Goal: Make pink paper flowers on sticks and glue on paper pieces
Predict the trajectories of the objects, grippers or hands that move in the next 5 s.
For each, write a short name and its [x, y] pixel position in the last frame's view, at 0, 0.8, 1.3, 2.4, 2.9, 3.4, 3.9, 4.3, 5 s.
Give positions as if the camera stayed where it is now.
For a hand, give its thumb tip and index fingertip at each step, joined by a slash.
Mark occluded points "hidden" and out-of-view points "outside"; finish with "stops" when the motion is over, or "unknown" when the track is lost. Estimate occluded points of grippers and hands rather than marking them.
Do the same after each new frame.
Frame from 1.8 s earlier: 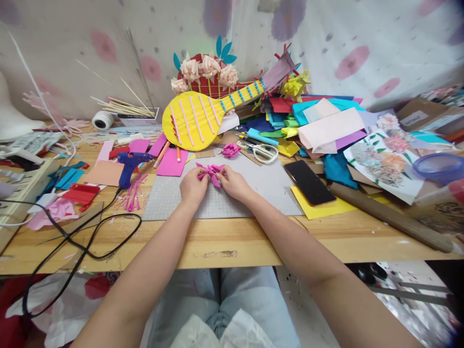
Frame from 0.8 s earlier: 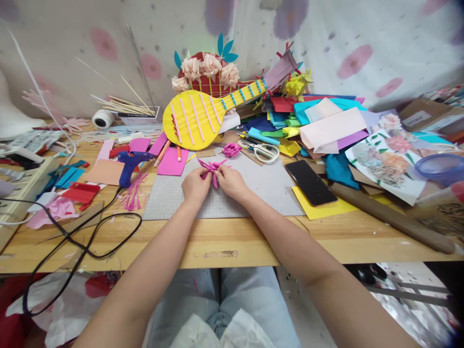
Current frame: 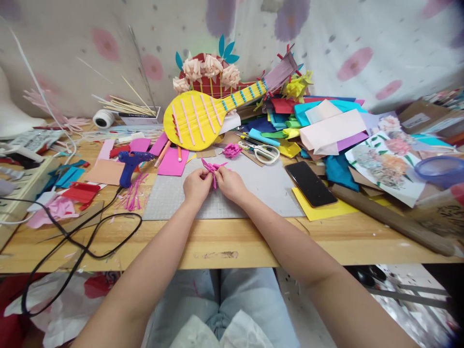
pink paper flower with pointed petals: [212, 171] [212, 169] [213, 171] [212, 170] [213, 170] [213, 171] [213, 172] [212, 170] [203, 168]
left hand: [211, 174]/[211, 177] [206, 171]/[207, 177] [211, 170]/[211, 173] [211, 170]/[211, 170] [211, 172]/[212, 171] [210, 172]/[211, 173] [211, 173]/[210, 173] [209, 172]/[210, 173] [197, 168]/[197, 167]

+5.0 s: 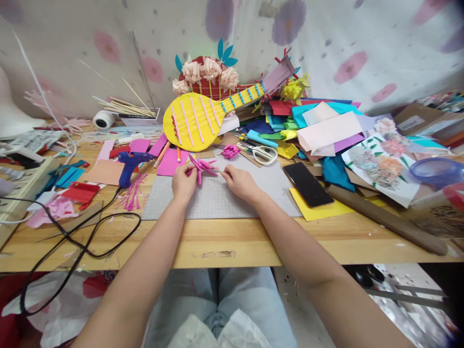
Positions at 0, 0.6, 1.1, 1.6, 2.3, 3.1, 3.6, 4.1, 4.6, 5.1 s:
pink paper flower with pointed petals: [202, 168] [212, 167] [213, 168] [211, 169] [215, 171] [215, 174] [215, 177] [214, 178] [215, 178] [218, 177]
thin wooden skewer: [225, 173] [229, 175] hidden hidden [231, 176] [231, 177] [231, 180] [233, 181] [233, 178] [239, 174]
left hand: [196, 169]/[196, 168] [202, 170]/[200, 162] [212, 175]/[209, 165] [213, 176]/[211, 166] [211, 177]/[217, 170] [211, 178]/[215, 171] [210, 178]/[211, 169] [210, 178]/[209, 169] [214, 179]/[210, 168] [216, 178]/[210, 166]
right hand: [222, 174]/[223, 175] [224, 173]/[225, 173] [223, 173]/[225, 174] [217, 178]/[213, 169] [220, 175]/[216, 170] [221, 177]/[217, 176] [222, 179]/[217, 172] [219, 176]/[218, 173] [218, 177]/[218, 174] [227, 170]/[226, 173]

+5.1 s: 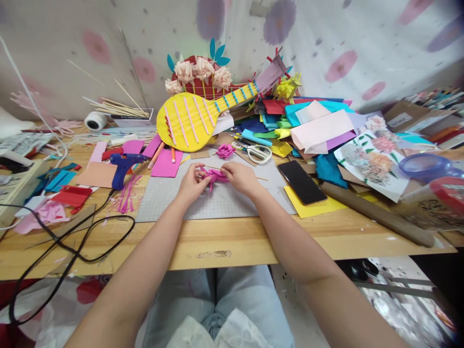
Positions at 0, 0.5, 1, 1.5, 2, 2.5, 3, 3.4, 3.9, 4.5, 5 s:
left hand: [212, 178]/[206, 167] [215, 178]/[204, 166] [214, 178]/[207, 167] [211, 176]/[209, 174] [212, 176]/[209, 173] [211, 177]/[211, 176] stops
right hand: [222, 169]/[221, 173] [219, 172]/[221, 174] [211, 176]/[223, 179] [212, 174]/[220, 180] [212, 174]/[219, 181] [215, 172]/[220, 177] [215, 178]/[215, 179] stops

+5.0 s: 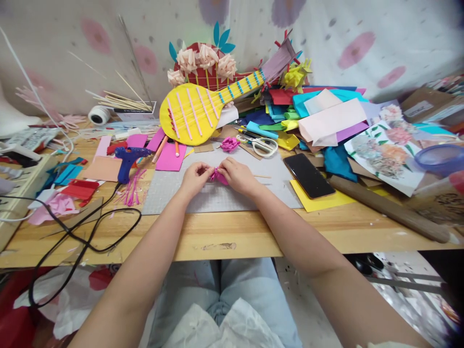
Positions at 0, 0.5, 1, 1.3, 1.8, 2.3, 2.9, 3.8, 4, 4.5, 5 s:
pink paper flower with pointed petals: [218, 175] [217, 175] [217, 174] [216, 174] [211, 162] [210, 161] [211, 169] [210, 170] [209, 168] stops
left hand: [215, 167]/[212, 172] [213, 170]/[212, 176] [211, 169]/[211, 176] [210, 164]/[208, 168] [212, 168]/[213, 170] [210, 168]/[213, 169] [204, 169]/[202, 161] [206, 167]/[200, 163] [208, 170]/[201, 162] [210, 170]/[209, 169] [209, 167]/[208, 167]

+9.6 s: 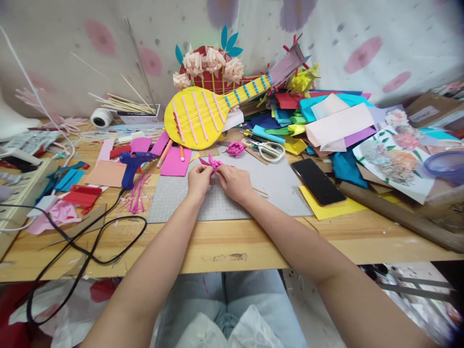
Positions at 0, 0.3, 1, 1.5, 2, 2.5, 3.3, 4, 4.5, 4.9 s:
thin wooden skewer: [241, 180] [242, 180] [243, 182] [236, 178] [239, 179] [239, 177] [242, 175] [249, 172] [237, 176] [237, 177]
left hand: [212, 168]/[211, 172] [214, 166]/[213, 172] [217, 171]/[217, 173] [210, 168]/[210, 171] [208, 169]/[209, 168] [208, 169]/[210, 166] [224, 174]/[208, 154] [212, 173]/[205, 156] [222, 176]/[216, 159] [221, 176]/[218, 159]
right hand: [217, 173]/[217, 172] [218, 172]/[219, 172] [221, 173]/[221, 173] [219, 172]/[222, 171] [225, 176]/[228, 172] [227, 176]/[229, 174] [226, 169]/[228, 171] [237, 166]/[237, 167] [225, 175]/[219, 165] [226, 176]/[221, 166]

